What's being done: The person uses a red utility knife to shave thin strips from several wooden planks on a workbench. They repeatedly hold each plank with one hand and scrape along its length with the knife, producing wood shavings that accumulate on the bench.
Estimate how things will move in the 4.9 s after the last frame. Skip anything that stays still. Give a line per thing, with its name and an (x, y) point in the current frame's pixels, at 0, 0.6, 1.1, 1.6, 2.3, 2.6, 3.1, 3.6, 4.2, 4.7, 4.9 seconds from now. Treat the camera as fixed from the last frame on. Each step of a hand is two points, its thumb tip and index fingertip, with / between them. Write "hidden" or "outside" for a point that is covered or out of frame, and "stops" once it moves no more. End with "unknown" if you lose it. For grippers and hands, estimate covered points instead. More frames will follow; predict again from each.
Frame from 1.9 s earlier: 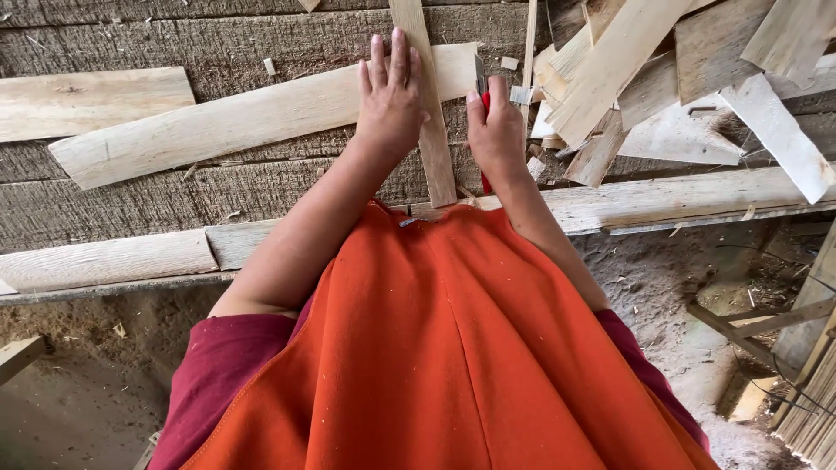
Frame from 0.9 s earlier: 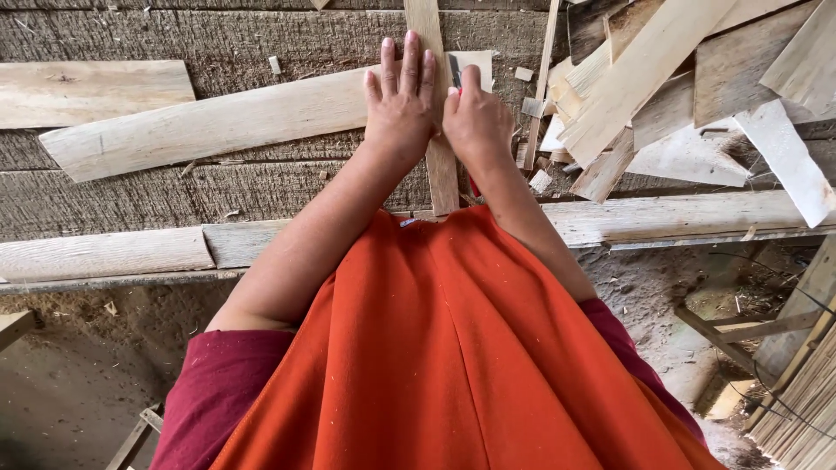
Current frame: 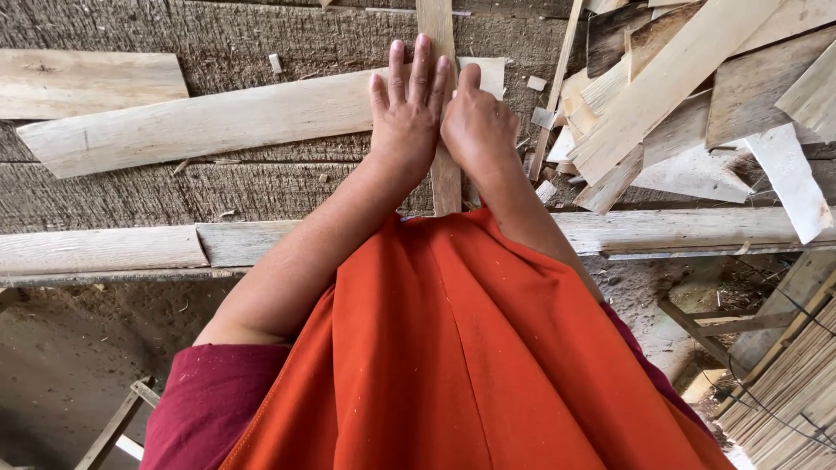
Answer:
red utility knife: (457, 94) (462, 146) (461, 92) (481, 178) (468, 145) (466, 85) (459, 114) (475, 119) (457, 106) (462, 123) (462, 139)
left hand: (412, 127)/(445, 60) (443, 132)/(446, 59) (421, 131)/(445, 59) (398, 133)/(446, 59) (424, 126)/(448, 58) (412, 132)/(447, 61) (409, 126)/(445, 59) (415, 129)/(446, 59) (407, 122)/(445, 59) (402, 137)/(447, 60) (415, 136)/(446, 60)
right hand: (457, 92)/(462, 95) (469, 158)/(469, 150) (464, 93)/(469, 89) (456, 85)/(463, 88) (478, 151)/(478, 146) (465, 90)/(471, 81) (462, 130)/(465, 130) (471, 127)/(479, 117) (462, 119)/(464, 118) (467, 137)/(468, 137) (471, 156)/(468, 150)

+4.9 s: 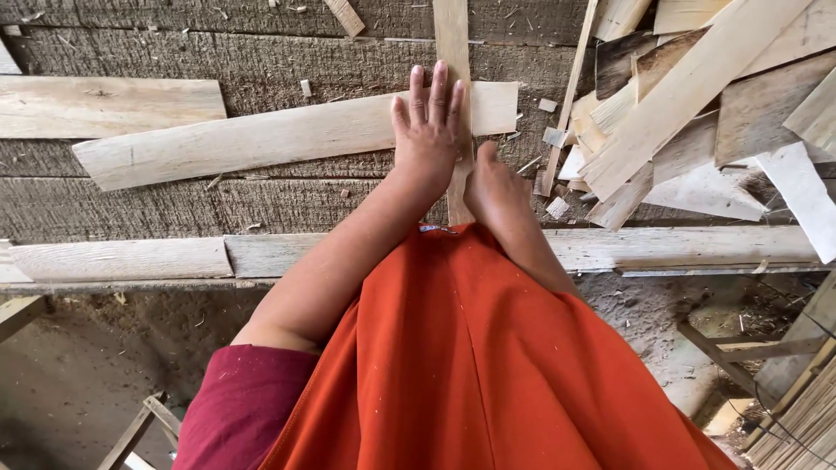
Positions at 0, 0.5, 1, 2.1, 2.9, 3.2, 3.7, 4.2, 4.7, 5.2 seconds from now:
red utility knife: (475, 154) (522, 133) hidden (491, 163) (493, 184) (418, 149) outside outside outside outside
long pale veneer plank: (290, 134) (290, 134) (290, 134) (263, 123) (355, 87) (348, 128) outside outside outside outside
square veneer offcut: hidden (498, 105) (519, 134) hidden hidden hidden hidden hidden hidden hidden
left hand: (431, 151)/(461, 80) (461, 150)/(464, 78) (460, 147)/(461, 78) (393, 161)/(421, 112) (310, 139)/(296, 83) (268, 128)/(298, 116) (204, 84)/outside outside outside outside
right hand: (484, 169)/(481, 164) (512, 110)/(530, 115) (509, 147)/(529, 134) (463, 149)/(473, 135) (473, 165)/(470, 155) (417, 162)/(407, 109) (308, 38)/outside outside (172, 10)/outside (172, 14)/outside

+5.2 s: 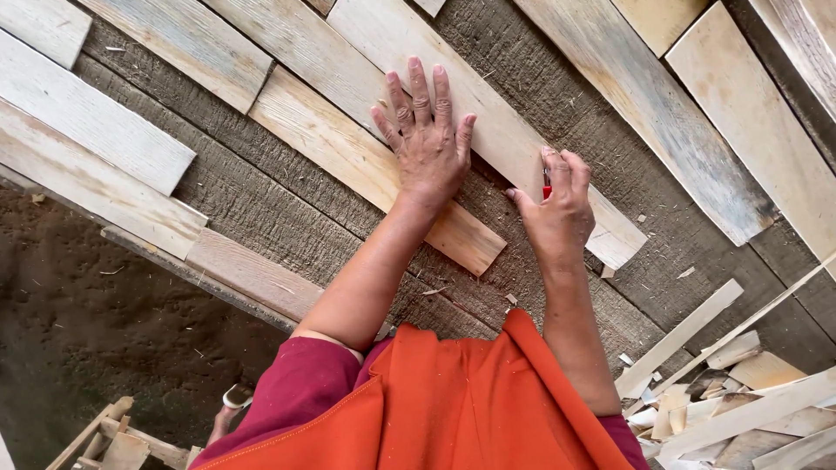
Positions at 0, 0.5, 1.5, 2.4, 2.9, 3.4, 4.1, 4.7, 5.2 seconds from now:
red utility knife: (546, 188) (544, 189) (535, 195) (544, 198) (540, 200) (601, 232) (616, 284) (624, 300) (637, 235)
long pale veneer plank: (479, 120) (474, 116) (471, 105) (481, 106) (489, 113) (492, 118) (521, 140) (534, 149) (534, 149)
small rectangular wood scrap: (607, 272) (607, 272) (607, 272) (607, 272) (607, 272) (606, 269) (605, 265) (618, 265) (685, 295)
left hand: (474, 116)/(437, 68) (471, 115)/(436, 68) (474, 112)/(439, 66) (471, 108)/(435, 62) (478, 114)/(436, 66) (511, 148)/(488, 101) (585, 221)/(602, 184) stops
right hand: (509, 194)/(551, 154) (512, 190)/(548, 153) (520, 181)/(539, 156) (532, 190)/(547, 156) (530, 194)/(548, 156) (590, 226)/(608, 205) (598, 268)/(613, 274) (620, 282)/(623, 288) (626, 217)/(644, 227)

